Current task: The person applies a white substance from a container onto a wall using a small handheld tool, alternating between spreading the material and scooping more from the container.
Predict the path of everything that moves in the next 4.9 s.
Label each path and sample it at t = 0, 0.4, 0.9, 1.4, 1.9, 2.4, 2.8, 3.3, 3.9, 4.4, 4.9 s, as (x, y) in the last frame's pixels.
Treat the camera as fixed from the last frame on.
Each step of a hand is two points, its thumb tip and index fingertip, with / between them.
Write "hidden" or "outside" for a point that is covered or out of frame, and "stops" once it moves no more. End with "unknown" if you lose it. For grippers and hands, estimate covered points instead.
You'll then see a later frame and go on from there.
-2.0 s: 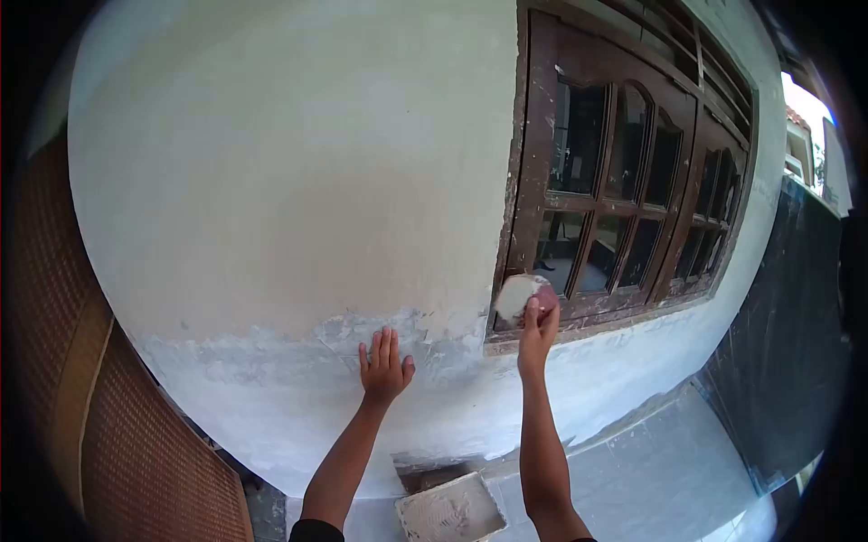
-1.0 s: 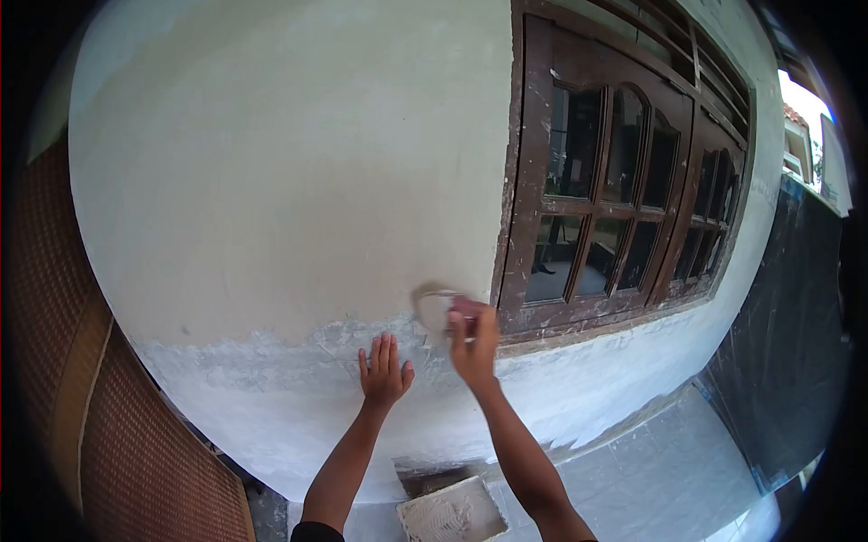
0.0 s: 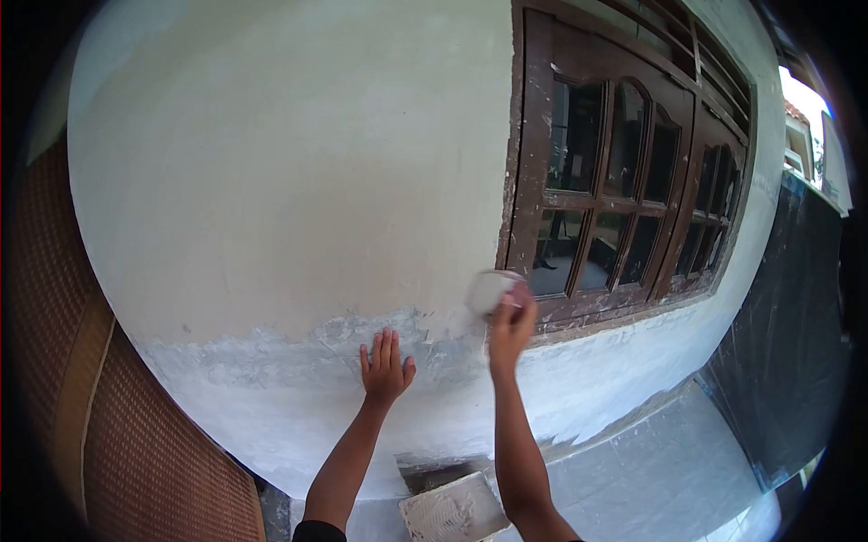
small red plastic putty scraper: (498, 294) (496, 314) (508, 315) (454, 324) (483, 321) (522, 300) (501, 313) (529, 310) (467, 309) (486, 302) (493, 292)
left hand: (407, 357)/(392, 334) (407, 357)/(392, 334) (408, 357)/(393, 334) (408, 357)/(393, 334) (406, 358)/(392, 335) (407, 358)/(390, 335) (407, 358)/(392, 335) (410, 362)/(394, 336) (414, 363)/(394, 335) (413, 367)/(393, 338) (409, 375)/(392, 341)
right hand: (508, 296)/(509, 297) (504, 316)/(508, 311) (516, 320)/(518, 314) (462, 329)/(471, 322) (490, 323)/(495, 319) (517, 302)/(521, 301) (501, 314)/(503, 309) (537, 314)/(539, 311) (485, 311)/(492, 305) (498, 302)/(503, 296) (501, 293)/(505, 287)

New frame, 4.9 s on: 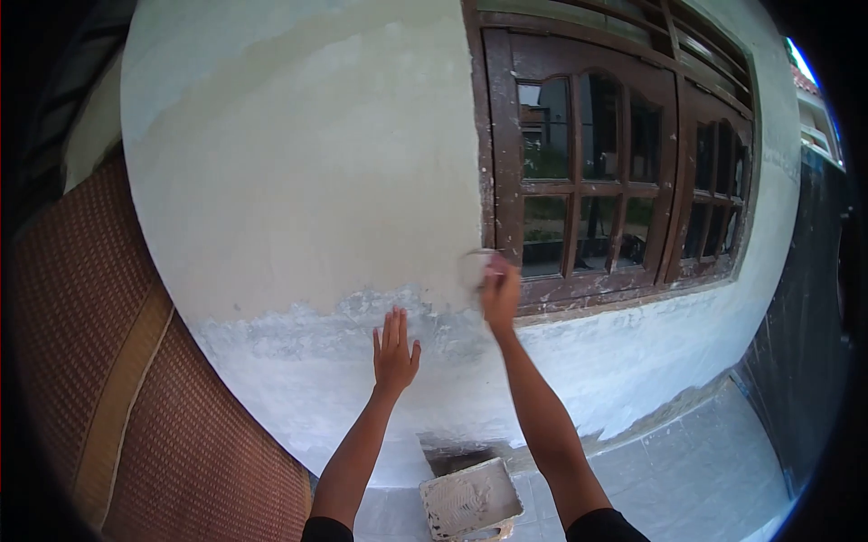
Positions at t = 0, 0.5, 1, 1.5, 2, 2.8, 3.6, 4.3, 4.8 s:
small red plastic putty scraper: (483, 270) (507, 339) (479, 437) (481, 493) (488, 500) (476, 486) (447, 503) (430, 515) (439, 518)
left hand: (414, 342)/(399, 311) (411, 360)/(396, 336) (383, 431)/(380, 417) unknown
right hand: (489, 270)/(494, 266) (515, 338)/(517, 331) (485, 437)/(489, 432) (485, 491)/(490, 490) (491, 499)/(495, 496) (477, 489)/(478, 486) (449, 509)/(448, 502) (431, 517)/(434, 517) (443, 515)/(446, 515)

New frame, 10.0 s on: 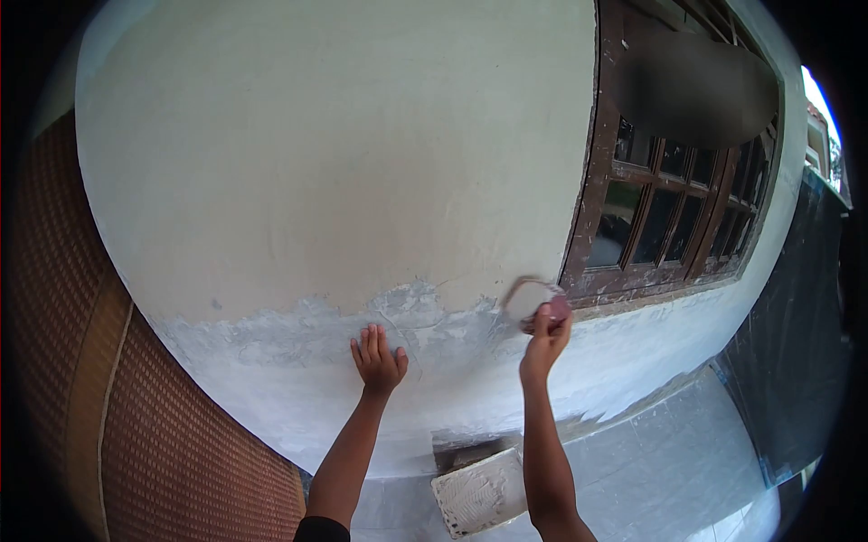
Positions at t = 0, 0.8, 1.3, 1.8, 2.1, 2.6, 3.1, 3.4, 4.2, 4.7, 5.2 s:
small red plastic putty scraper: (536, 304) (538, 297) (496, 297) (559, 280) (477, 284) (549, 287) (500, 308) (542, 303) (554, 288) (465, 294) (527, 262)
right hand: (537, 305)/(539, 299) (555, 297)/(553, 297) (509, 299)/(518, 294) (568, 278)/(570, 276) (491, 283)/(496, 277) (561, 288)/(561, 284) (509, 309)/(513, 302) (550, 306)/(551, 302) (562, 292)/(563, 287) (480, 297)/(482, 283) (536, 263)/(542, 259)

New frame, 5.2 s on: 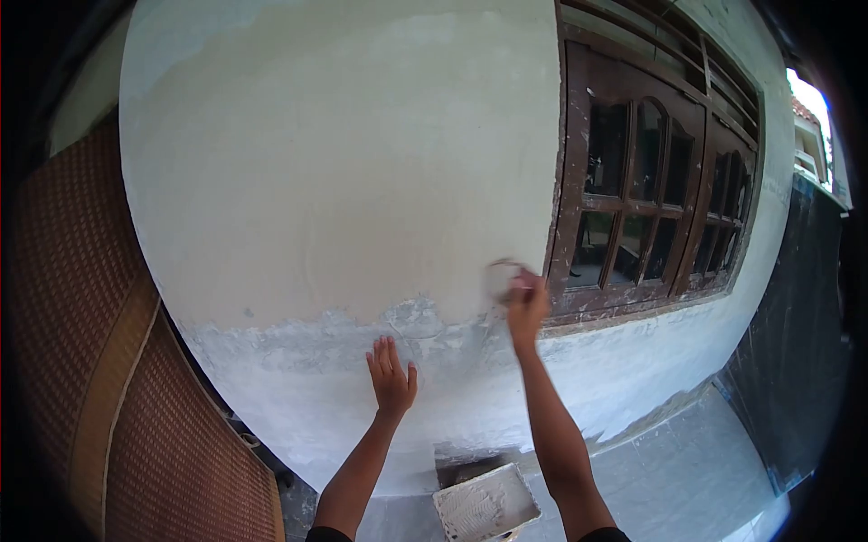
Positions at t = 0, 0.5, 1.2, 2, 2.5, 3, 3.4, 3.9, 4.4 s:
small red plastic putty scraper: (510, 280) (544, 274) (485, 281) (452, 302) (502, 292) (556, 287) (541, 289) (491, 291) (505, 270)
right hand: (517, 281)/(523, 278) (539, 274)/(543, 271) (495, 280)/(497, 273) (465, 301)/(466, 289) (511, 292)/(513, 285) (565, 287)/(564, 287) (548, 289)/(549, 288) (503, 294)/(507, 288) (515, 270)/(517, 263)

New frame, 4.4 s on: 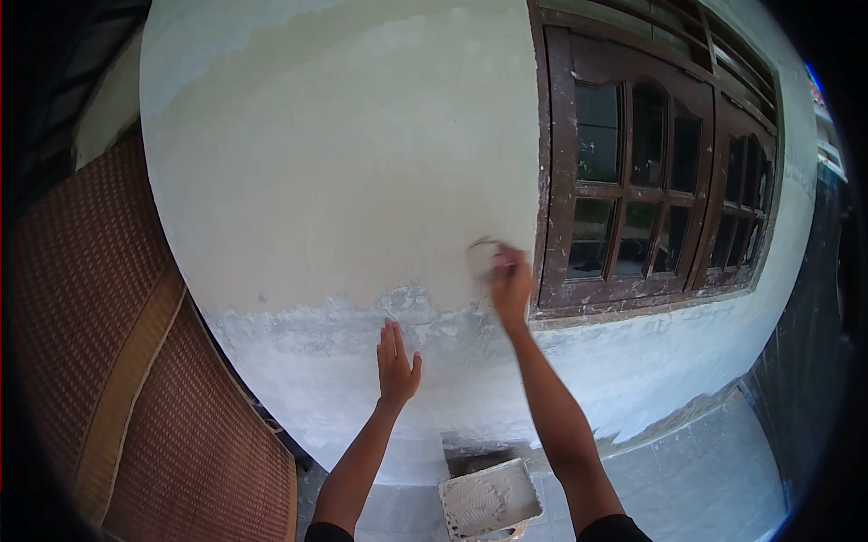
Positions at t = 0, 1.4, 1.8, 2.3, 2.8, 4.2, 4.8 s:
small red plastic putty scraper: (492, 259) (551, 302) (536, 384) (522, 475) (517, 514) (469, 494) (455, 507)
left hand: (416, 353)/(394, 323) (421, 359)/(401, 328) (442, 392)/(426, 365) (431, 460)/(420, 441) (443, 522)/(433, 509) (447, 517)/(442, 511) (443, 516)/(442, 512)
right hand: (502, 259)/(504, 253) (557, 303)/(560, 303) (544, 380)/(545, 379) (527, 472)/(529, 469) (519, 511)/(525, 509) (470, 498)/(472, 496) (457, 506)/(459, 504)

